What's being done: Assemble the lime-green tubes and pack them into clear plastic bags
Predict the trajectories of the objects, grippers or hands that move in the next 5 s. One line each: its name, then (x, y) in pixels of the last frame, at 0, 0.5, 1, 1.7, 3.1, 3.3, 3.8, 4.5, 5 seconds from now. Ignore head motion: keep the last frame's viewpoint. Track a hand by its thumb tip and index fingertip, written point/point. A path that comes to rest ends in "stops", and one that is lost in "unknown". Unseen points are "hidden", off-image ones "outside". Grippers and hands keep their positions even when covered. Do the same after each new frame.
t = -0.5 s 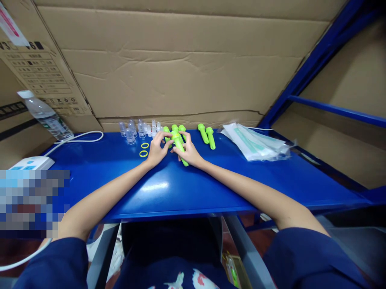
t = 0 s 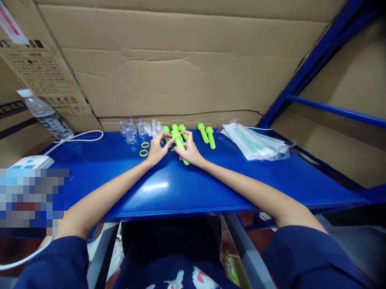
lime-green tube: (180, 147) (181, 147) (178, 146) (178, 150) (193, 133) (190, 136) stops
yellow rubber ring: (176, 136) (178, 136) (176, 136) (177, 138) (194, 126) hidden hidden hidden hidden
left hand: (174, 139)/(171, 137) (175, 142)/(175, 135) (174, 143)/(172, 137) (174, 141)/(175, 137) (173, 142)/(175, 139) (176, 144)/(178, 142) (168, 140)/(171, 138) (151, 145)/(147, 140) (153, 140)/(146, 140)
right hand: (172, 148)/(180, 136) (174, 144)/(179, 134) (172, 147)/(180, 134) (172, 146)/(179, 135) (192, 135)/(193, 131) (190, 135)/(189, 132) (197, 134)/(194, 131) (198, 133)/(201, 133) (195, 135)/(197, 123)

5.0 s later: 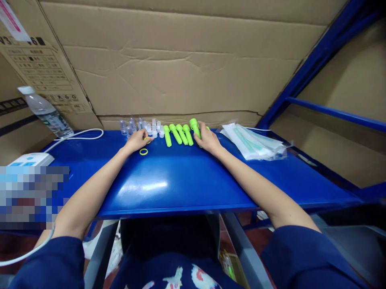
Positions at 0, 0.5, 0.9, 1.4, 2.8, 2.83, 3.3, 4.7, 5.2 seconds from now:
lime-green tube: (197, 131) (178, 148) (178, 149) (180, 147) (182, 148) (182, 148) (180, 153) (174, 151) (173, 152)
yellow rubber ring: (148, 141) (159, 139) (162, 137) (166, 134) (173, 133) (173, 133) (172, 137) (173, 139) (174, 140)
left hand: (153, 139)/(147, 139) (164, 135)/(161, 134) (168, 135)/(165, 133) (169, 136)/(168, 131) (176, 138)/(174, 128) (177, 139)/(175, 128) (176, 140)/(173, 133) (174, 138)/(171, 135) (171, 138)/(172, 136)
right hand: (195, 134)/(197, 123) (172, 150)/(170, 138) (173, 151)/(170, 139) (174, 150)/(172, 137) (171, 142)/(173, 132) (171, 142)/(173, 132) (170, 144)/(172, 137) (173, 143)/(177, 139) (171, 144)/(175, 139)

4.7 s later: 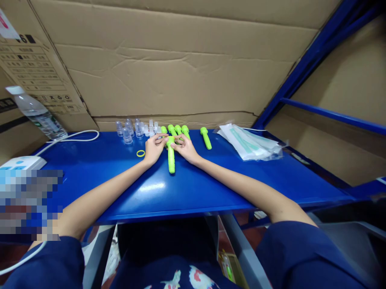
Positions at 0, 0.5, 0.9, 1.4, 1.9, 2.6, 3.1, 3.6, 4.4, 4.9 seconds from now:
lime-green tube: (171, 155) (171, 156) (174, 152) (175, 151) (175, 151) (176, 150) stops
left hand: (171, 139)/(169, 136) (169, 139)/(169, 137) (179, 148)/(170, 129) (179, 174)/(175, 131) (181, 172)/(174, 132) (183, 172)/(172, 130) (182, 171)/(174, 131) (182, 170)/(173, 133) (185, 168)/(173, 137) (183, 164)/(173, 134)

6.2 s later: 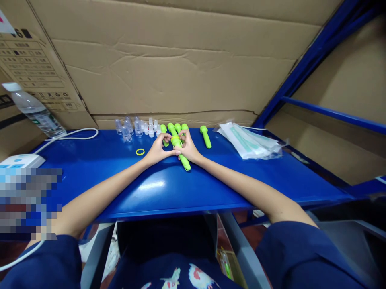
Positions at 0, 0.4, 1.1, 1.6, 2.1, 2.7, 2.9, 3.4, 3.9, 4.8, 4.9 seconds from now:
left hand: (181, 153)/(172, 138) (181, 152)/(173, 138) (181, 152)/(174, 137) (182, 152)/(176, 135) (181, 154)/(174, 136) (183, 157)/(177, 136) (184, 156)/(176, 134) (180, 151)/(175, 136) (180, 151)/(176, 135) (172, 144)/(174, 135) (172, 140)/(173, 135)
right hand: (171, 148)/(179, 136) (172, 147)/(180, 136) (173, 144)/(181, 133) (174, 143)/(182, 133) (173, 144)/(179, 132) (174, 142)/(180, 130) (174, 141)/(181, 132) (173, 143)/(179, 134) (173, 140)/(180, 127) (171, 143)/(178, 133) (171, 143)/(177, 134)

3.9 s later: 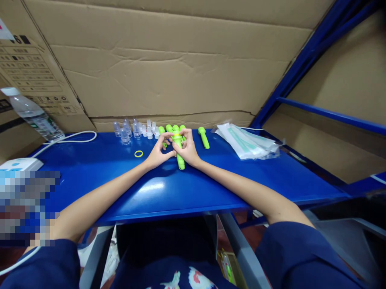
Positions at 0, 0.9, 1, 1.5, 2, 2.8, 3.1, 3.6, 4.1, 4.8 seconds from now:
lime-green tube: (179, 151) (179, 152) (179, 152) (178, 150) (179, 150) (178, 153) (178, 154) (176, 153) (173, 148) (173, 142)
left hand: (179, 152)/(174, 136) (170, 145)/(172, 137) (170, 142)/(171, 137) (171, 139)/(169, 141) (172, 140)/(171, 138) (170, 142)/(170, 140) (170, 143)/(170, 141) (168, 142)/(168, 140) (165, 139)/(165, 136) (167, 138)/(164, 135)
right hand: (171, 142)/(178, 129) (169, 145)/(176, 135) (169, 145)/(175, 135) (168, 146)/(177, 133) (170, 145)/(178, 135) (171, 145)/(178, 140) (170, 145)/(178, 141) (169, 144)/(176, 141) (167, 153)/(172, 133) (167, 147)/(175, 140)

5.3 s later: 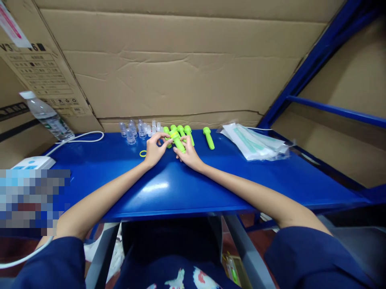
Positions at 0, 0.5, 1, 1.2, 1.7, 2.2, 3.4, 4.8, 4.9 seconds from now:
right hand: (171, 148)/(179, 142) (174, 142)/(173, 141) (173, 144)/(172, 148) (173, 144)/(172, 149) (173, 145)/(172, 150) (174, 143)/(171, 146) (170, 149)/(174, 147) (173, 143)/(172, 144) (171, 144)/(170, 149)

